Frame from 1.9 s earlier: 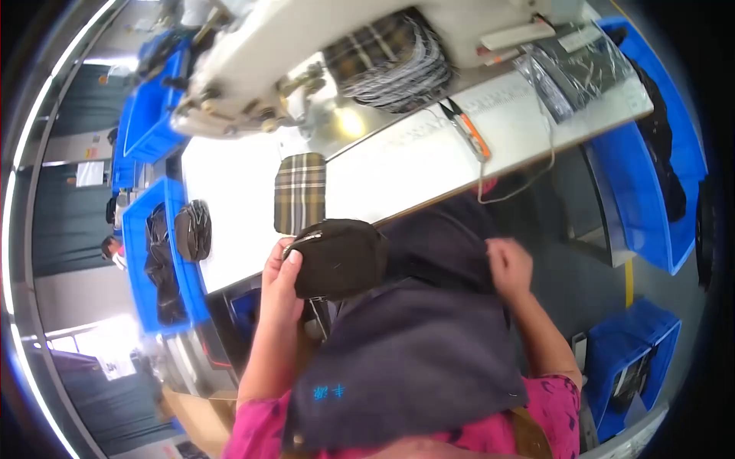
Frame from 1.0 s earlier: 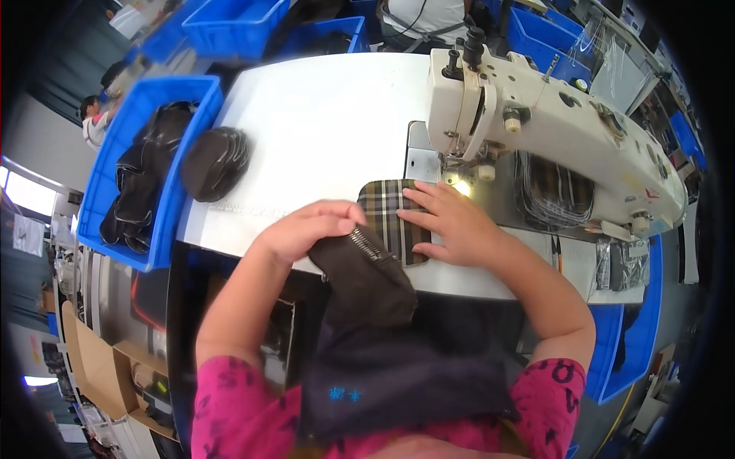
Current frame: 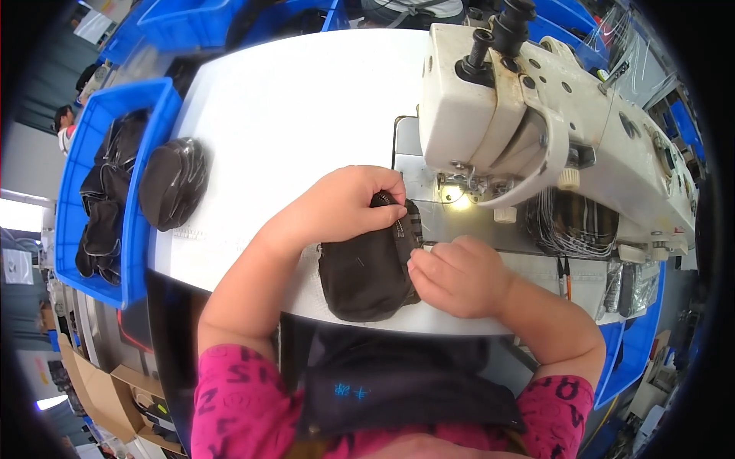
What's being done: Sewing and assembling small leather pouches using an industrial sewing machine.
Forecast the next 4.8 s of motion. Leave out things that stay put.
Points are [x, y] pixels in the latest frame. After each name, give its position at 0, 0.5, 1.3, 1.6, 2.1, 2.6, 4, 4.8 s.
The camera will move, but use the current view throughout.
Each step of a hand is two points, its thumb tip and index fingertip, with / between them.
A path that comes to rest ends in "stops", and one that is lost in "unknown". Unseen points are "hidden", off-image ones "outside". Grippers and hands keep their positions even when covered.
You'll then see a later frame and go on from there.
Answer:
left hand: [393, 223]/[393, 214] [403, 210]/[401, 205] [404, 215]/[403, 207] [399, 209]/[403, 201] [398, 208]/[401, 199] [382, 215]/[377, 203] [389, 217]/[393, 209] [393, 217]/[397, 205]
right hand: [426, 278]/[421, 275] [425, 279]/[421, 269] [422, 288]/[419, 273] [423, 289]/[420, 276] [422, 292]/[419, 278] [422, 293]/[422, 281] [416, 301]/[412, 281] [414, 305]/[412, 288]

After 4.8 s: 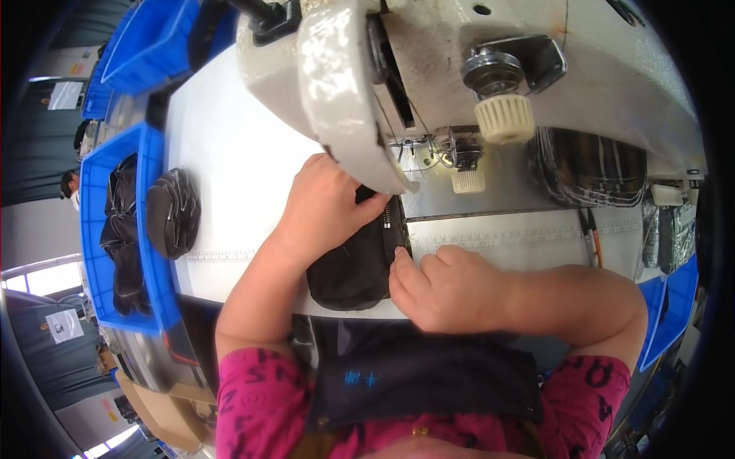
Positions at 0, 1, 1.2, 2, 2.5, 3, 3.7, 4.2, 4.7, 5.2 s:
dark zippered pouch: [357, 250] [360, 252] [361, 253] [364, 209] [371, 179] [359, 153] [359, 154] [358, 148] stops
left hand: [376, 195]/[376, 182] [376, 195]/[375, 181] [379, 195]/[376, 173] [390, 141]/[386, 126] [405, 111]/[421, 85] [401, 212]/[412, 179] [394, 211]/[414, 184] [398, 205]/[410, 172] [396, 207]/[417, 175] [403, 208]/[415, 174]
right hand: [416, 288]/[410, 270] [420, 282]/[417, 265] [419, 282]/[417, 266] [435, 234]/[423, 217] [445, 211]/[430, 190] [439, 203]/[444, 194] [448, 213]/[431, 189] [435, 216]/[427, 189] [427, 225]/[425, 202] [427, 228]/[422, 199]

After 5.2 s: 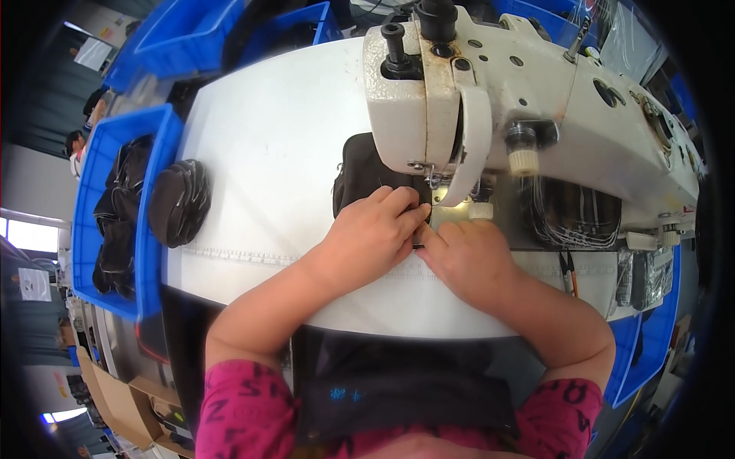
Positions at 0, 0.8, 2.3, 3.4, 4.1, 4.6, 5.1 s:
dark zippered pouch: [376, 174] [376, 171] [374, 159] [363, 166] [379, 197] [357, 154] [363, 158]
left hand: [409, 236]/[424, 208] [392, 226]/[417, 205] [391, 207]/[397, 192] [402, 201]/[401, 187] [398, 209]/[412, 196] [403, 205]/[402, 187] [406, 201]/[401, 183]
right hand: [425, 259]/[425, 232] [421, 249]/[423, 217] [427, 241]/[425, 211] [411, 238]/[415, 209] [424, 234]/[422, 223] [425, 196]/[420, 191] [427, 199]/[426, 195]

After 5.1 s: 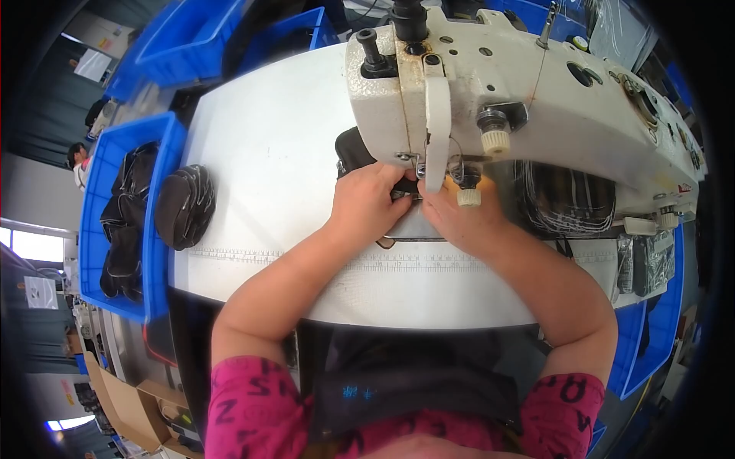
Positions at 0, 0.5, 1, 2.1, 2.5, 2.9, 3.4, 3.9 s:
dark zippered pouch: [361, 157] [360, 156] [360, 158] [359, 159] [355, 155] [350, 143] [356, 157] [361, 170]
left hand: [405, 197]/[398, 180] [395, 200]/[407, 182] [398, 203]/[410, 194] [392, 214]/[408, 183] [392, 196]/[401, 180] [400, 197]/[411, 190] [401, 211]/[416, 193] [411, 210]/[420, 187]
right hand: [424, 194]/[423, 190] [431, 218]/[414, 195] [436, 227]/[422, 212] [438, 217]/[429, 206] [435, 221]/[411, 192] [434, 226]/[415, 200] [432, 229]/[418, 209] [440, 227]/[426, 209]

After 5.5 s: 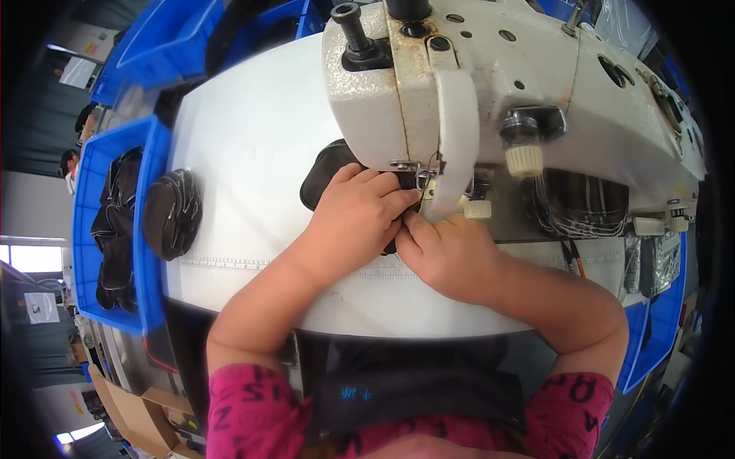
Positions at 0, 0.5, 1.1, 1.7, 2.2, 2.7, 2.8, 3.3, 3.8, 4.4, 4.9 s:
dark zippered pouch: [340, 169] [346, 173] [355, 179] [355, 177] [359, 180] [357, 172] [355, 171] [352, 170] [351, 161] [343, 155] [338, 159]
left hand: [396, 214]/[413, 195] [405, 216]/[414, 195] [401, 226]/[422, 196] [399, 233]/[416, 195] [402, 231]/[419, 195] [397, 227]/[414, 192] [393, 225]/[414, 194] [393, 218]/[415, 191] [386, 213]/[403, 184] [403, 200]/[407, 182] [393, 212]/[410, 194]
right hand: [418, 247]/[415, 233] [421, 251]/[417, 233] [428, 252]/[422, 236] [430, 251]/[427, 234] [433, 257]/[429, 240] [435, 248]/[430, 228] [435, 247]/[429, 225] [431, 244]/[428, 224] [435, 233]/[422, 207] [435, 239]/[418, 208] [434, 240]/[417, 209]

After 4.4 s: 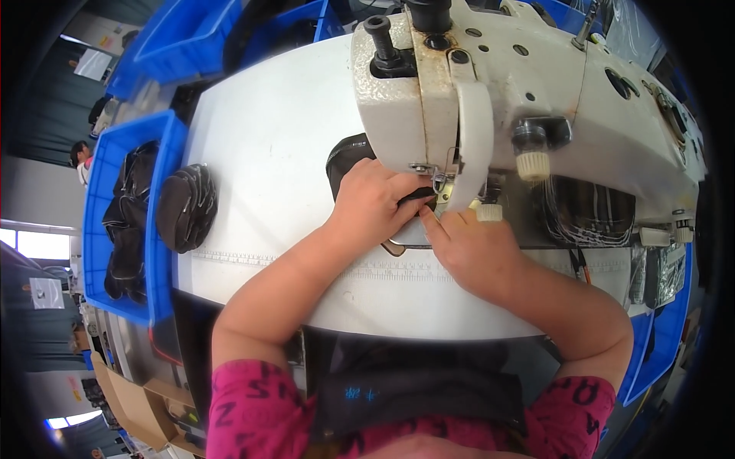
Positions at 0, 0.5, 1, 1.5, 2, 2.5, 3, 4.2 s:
dark zippered pouch: [361, 157] [355, 161] [360, 166] [359, 168] [359, 166] [358, 174] [360, 165] [356, 169]
left hand: [417, 204]/[421, 186] [407, 215]/[424, 198] [407, 215]/[425, 194] [412, 215]/[424, 193] [411, 203]/[428, 190] [410, 211]/[427, 188] [380, 216]/[402, 180] [425, 193]/[411, 177]
right hand: [447, 243]/[431, 212] [446, 244]/[430, 213] [450, 240]/[435, 210] [450, 237]/[435, 211] [445, 234]/[432, 211] [447, 236]/[431, 210] [448, 231]/[431, 199] [426, 248]/[415, 219]

